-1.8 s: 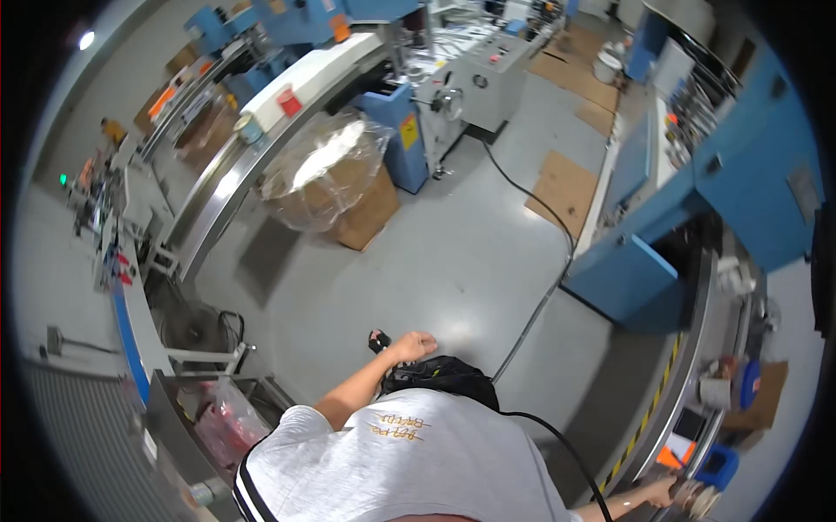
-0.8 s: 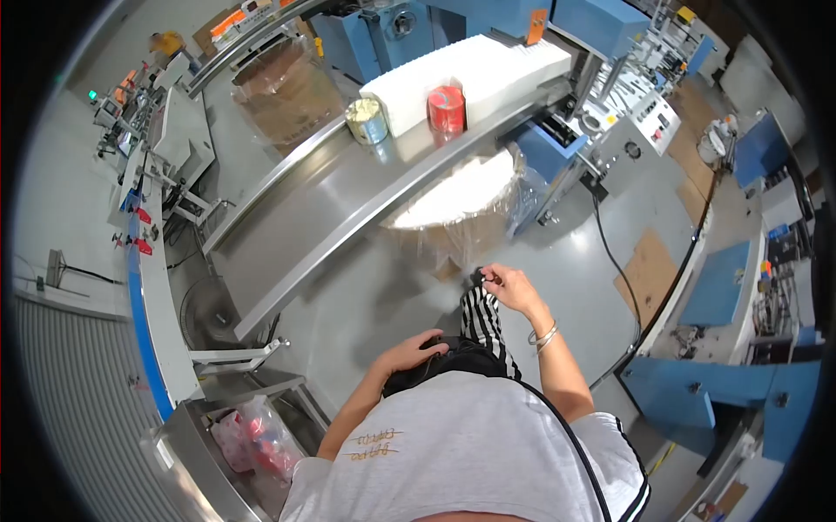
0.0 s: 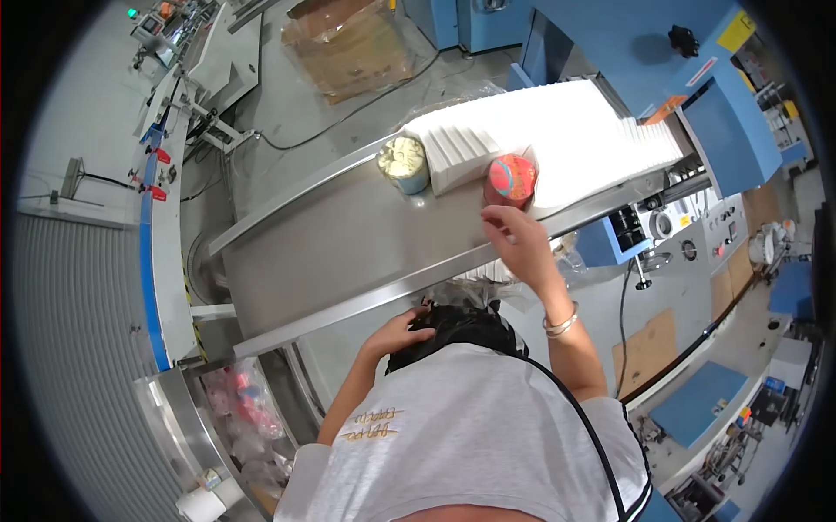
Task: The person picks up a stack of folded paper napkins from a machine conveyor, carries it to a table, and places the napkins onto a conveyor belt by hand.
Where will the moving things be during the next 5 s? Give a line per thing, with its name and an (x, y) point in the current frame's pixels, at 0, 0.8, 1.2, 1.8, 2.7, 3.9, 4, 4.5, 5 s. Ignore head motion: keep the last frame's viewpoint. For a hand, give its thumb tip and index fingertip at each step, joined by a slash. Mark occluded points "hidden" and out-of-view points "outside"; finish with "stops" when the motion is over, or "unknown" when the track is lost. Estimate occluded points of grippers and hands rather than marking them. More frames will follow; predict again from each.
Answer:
blue can with pale yellow top: (405, 163) (416, 227) (413, 245) stops
red can: (509, 183) (509, 183) (509, 183) (497, 201) stops
left hand: (432, 333)/(427, 309) (413, 242)/(415, 197) (425, 131)/(429, 139) (429, 126)/(417, 134) (448, 132)/(425, 129) (434, 136)/(423, 132) stops
right hand: (489, 225)/(487, 212) (440, 177)/(427, 150) (442, 195)/(440, 166) (498, 210)/(504, 176) (586, 86)/(592, 86) (587, 89)/(589, 88) (586, 90)/(589, 89) (584, 91)/(592, 98) (569, 88)/(586, 103)

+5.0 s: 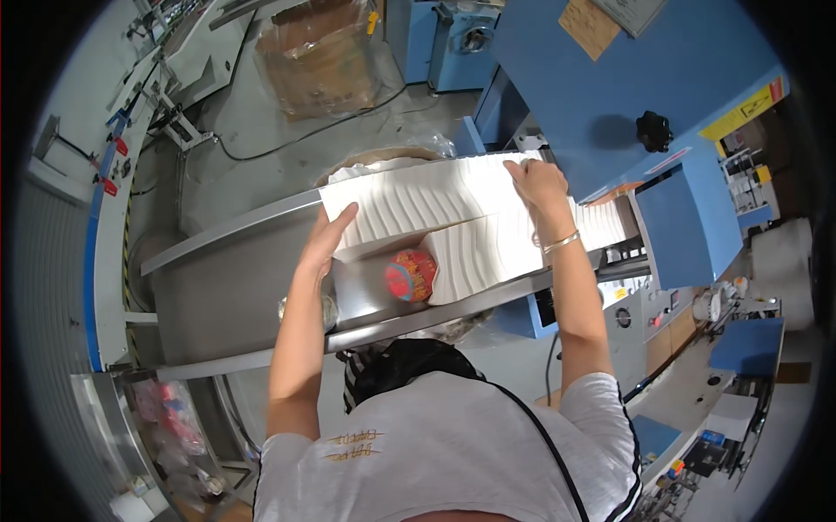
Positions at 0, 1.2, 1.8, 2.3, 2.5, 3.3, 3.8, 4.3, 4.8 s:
long stack of folded white napkins: (421, 200) (291, 237) (257, 264) (282, 252) (278, 249) (274, 256) (209, 286) (205, 311) (209, 310)
blue can with pale yellow top: (320, 312) (320, 312) (320, 312) (308, 312) (319, 278) (484, 187) (484, 187) (484, 187) hidden
left hand: (355, 206)/(339, 194) (240, 251)/(240, 234) (205, 272)/(208, 246) (213, 270)/(208, 246) (214, 269)/(212, 246) (205, 260)/(209, 249) (168, 290)/(174, 268) (151, 315)/(161, 307) (180, 323)/(188, 313)
right hand: (508, 162)/(526, 178) (349, 210)/(386, 219) (318, 261)/(344, 266) (292, 331)/(299, 292) (299, 305)/(312, 254) (339, 235)/(377, 221) (243, 277)/(291, 262) (260, 283)/(289, 274) (231, 316)/(259, 294)

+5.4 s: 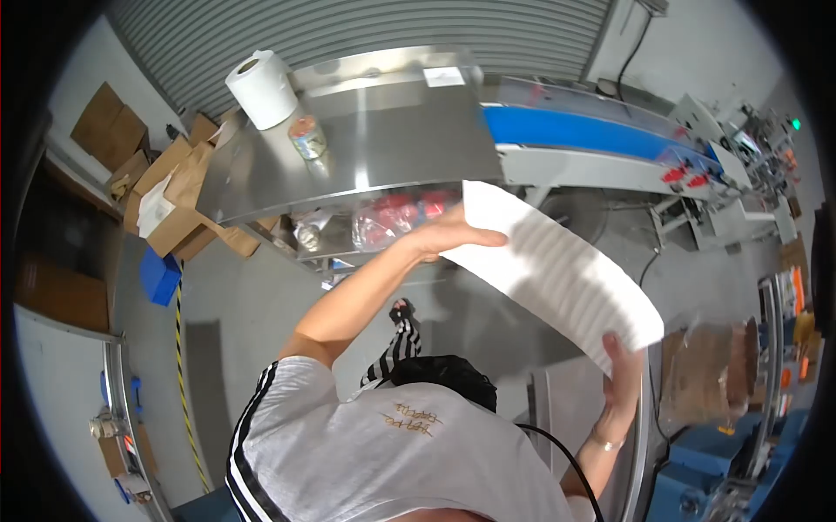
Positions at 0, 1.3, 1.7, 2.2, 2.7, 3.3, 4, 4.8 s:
long stack of folded white napkins: (559, 271) (411, 101) (414, 98) (413, 100) (410, 98) (399, 101) (394, 100) (391, 99)
small white napkin bundle: hidden (481, 87) (492, 80) (515, 109) (575, 93) (575, 93) (575, 93) hidden
small white napkin bundle: hidden hidden hidden hidden (484, 93) (556, 92) stops
small white napkin bundle: hidden hidden hidden hidden hidden (487, 42) (565, 21) (565, 21)
small white napkin bundle: hidden hidden hidden hidden hidden hidden (473, 63) (590, 37)
left hand: (504, 241)/(510, 215) (476, 120)/(467, 101) (472, 122)/(476, 107) (465, 121)/(460, 104) (467, 123)/(467, 109) (457, 123)/(458, 109) (451, 121)/(451, 109) (445, 121)/(444, 109)
right hand: (606, 337)/(613, 315) (485, 106)/(478, 115) (489, 113)/(484, 102) (520, 108)/(527, 116) (479, 119)/(470, 106) (496, 112)/(489, 96) (489, 110)/(485, 93) (466, 115)/(457, 99)

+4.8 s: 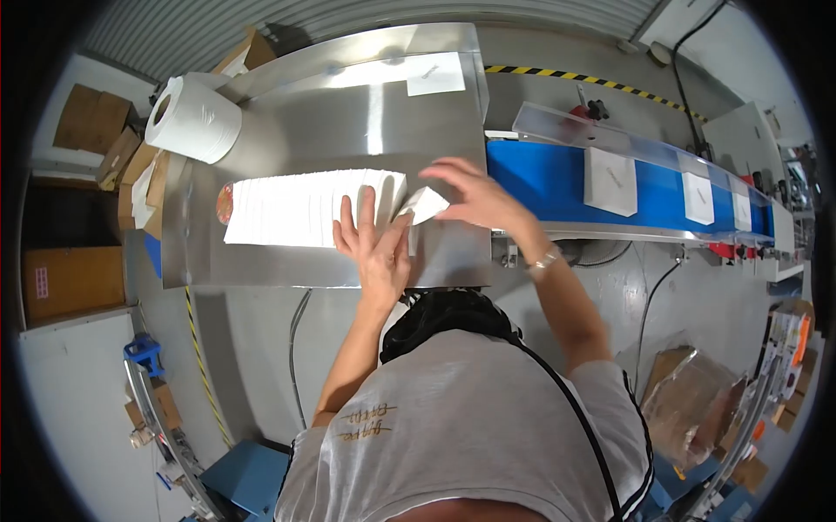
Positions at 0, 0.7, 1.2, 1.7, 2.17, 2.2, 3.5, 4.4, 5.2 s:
long stack of folded white napkins: (313, 207) (304, 209) (305, 209) (296, 210) (298, 210) (298, 209) (283, 211) (276, 211) (268, 214)
small white napkin bundle: (423, 205) (669, 206) (669, 206) (669, 206) (669, 206) (669, 206) (669, 206) hidden hidden
small white napkin bundle: hidden (397, 204) (516, 172) (669, 192) (669, 192) (669, 192) (669, 192) hidden hidden
small white napkin bundle: hidden hidden hidden (375, 213) (549, 176) (558, 177) (730, 238) stops
small white napkin bundle: hidden hidden hidden hidden hidden hidden (308, 231) (664, 227) (664, 227)
small white napkin bundle: hidden hidden hidden hidden hidden hidden hidden (294, 240) (467, 234)
left hand: (402, 231)/(402, 211) (387, 229)/(389, 213) (370, 225)/(366, 204) (375, 226)/(365, 201) (356, 224)/(354, 205) (356, 225)/(354, 205) (348, 221)/(334, 199) (324, 221)/(311, 199) (316, 222)/(304, 201)
right hand: (440, 212)/(429, 178) (442, 205)/(432, 170) (528, 157)/(541, 164) (408, 205)/(398, 181) (537, 163)/(556, 147) (530, 165)/(548, 142) (391, 198)/(389, 171) (404, 185)/(412, 165) (370, 197)/(376, 178)

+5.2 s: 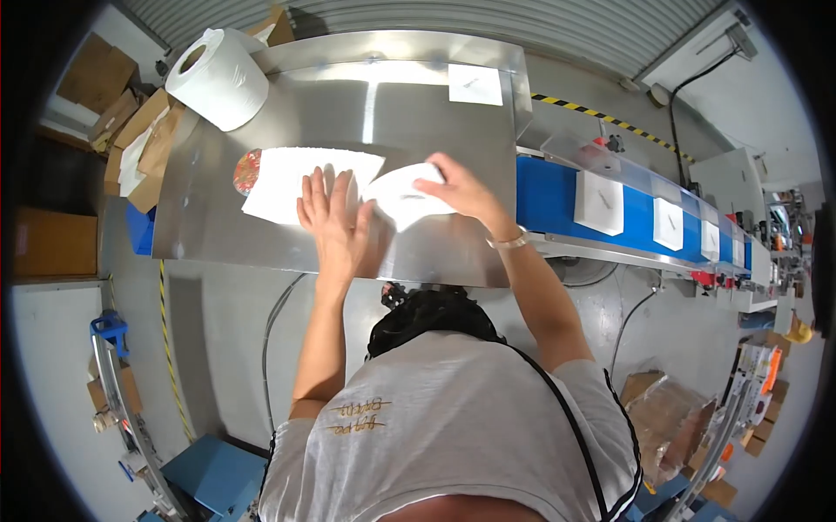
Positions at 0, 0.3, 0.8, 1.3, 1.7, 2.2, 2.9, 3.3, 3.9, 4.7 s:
long stack of folded white napkins: (311, 185) (313, 186) (301, 183) (306, 182) (296, 181) (299, 182) (296, 179) (295, 181) (294, 181) (286, 174)
small white napkin bundle: (411, 196) (529, 187) (700, 209) (700, 209) (700, 209) (700, 209) (700, 209) (700, 209) hidden hidden
small white napkin bundle: hidden hidden (349, 174) (516, 181) (686, 220) (686, 220) (686, 220) (686, 220) (686, 220) hidden
small white napkin bundle: hidden hidden hidden hidden (334, 164) (499, 180) (629, 198) stops
small white napkin bundle: hidden hidden hidden hidden hidden hidden (387, 170) (559, 185) (699, 223) (699, 223)
small white napkin bundle: hidden hidden hidden hidden hidden hidden hidden hidden (421, 172) (628, 196)
left hand: (362, 202)/(353, 178) (351, 204)/(353, 184) (348, 206)/(355, 192) (339, 198)/(336, 180) (342, 203)/(346, 188) (325, 199)/(323, 180) (320, 195)/(311, 173) (313, 197)/(317, 182) (301, 196)/(299, 175) (300, 195)/(291, 170)
right hand: (415, 188)/(420, 171) (549, 172)/(557, 172) (388, 189)/(382, 162) (541, 169)/(547, 171) (416, 192)/(409, 159) (522, 176)/(529, 168) (412, 170)/(413, 166) (540, 164)/(566, 154) (452, 162)/(455, 160) (349, 183)/(355, 157)

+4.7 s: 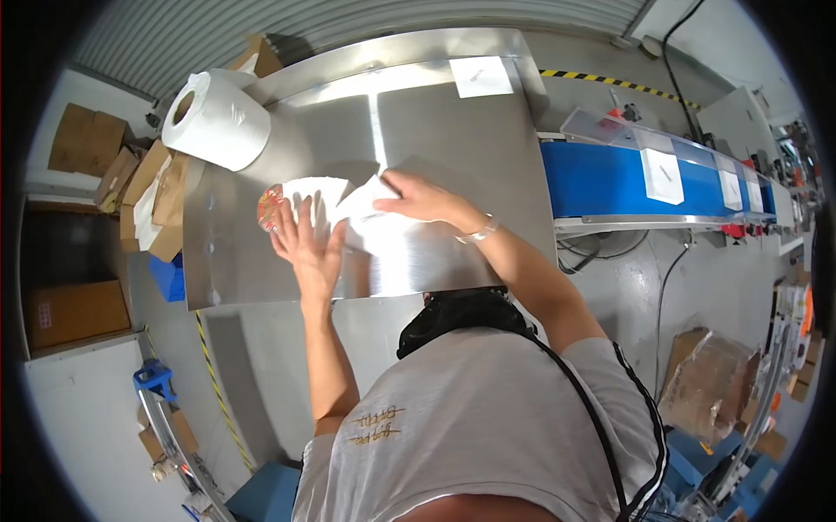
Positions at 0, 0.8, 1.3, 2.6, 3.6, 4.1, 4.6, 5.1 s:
long stack of folded white napkins: (313, 206) (308, 203) (336, 200) (476, 213) (460, 210) (455, 203) (458, 212) (525, 201)
small white napkin bundle: (368, 202) (578, 165) (578, 165) (578, 165) (578, 165) hidden hidden hidden
small white napkin bundle: hidden (223, 228) (477, 203) (787, 231) (787, 231) (787, 231) hidden hidden
small white napkin bundle: hidden hidden hidden (601, 236) (760, 213) stops
small white napkin bundle: hidden hidden hidden hidden (485, 218) (481, 219) (570, 189) (680, 175)
left hand: (333, 225)/(318, 201) (328, 230)/(327, 212) (334, 220)/(313, 196) (494, 249)/(477, 218) (461, 250)/(471, 225) (465, 248)/(467, 215) (448, 237)/(452, 223) (510, 228)/(522, 217)
right hand: (381, 202)/(380, 174) (369, 213)/(359, 185) (459, 185)/(462, 172) (526, 218)/(524, 202) (492, 229)/(485, 198) (487, 236)/(478, 204) (585, 170)/(585, 168) (685, 160)/(702, 157)

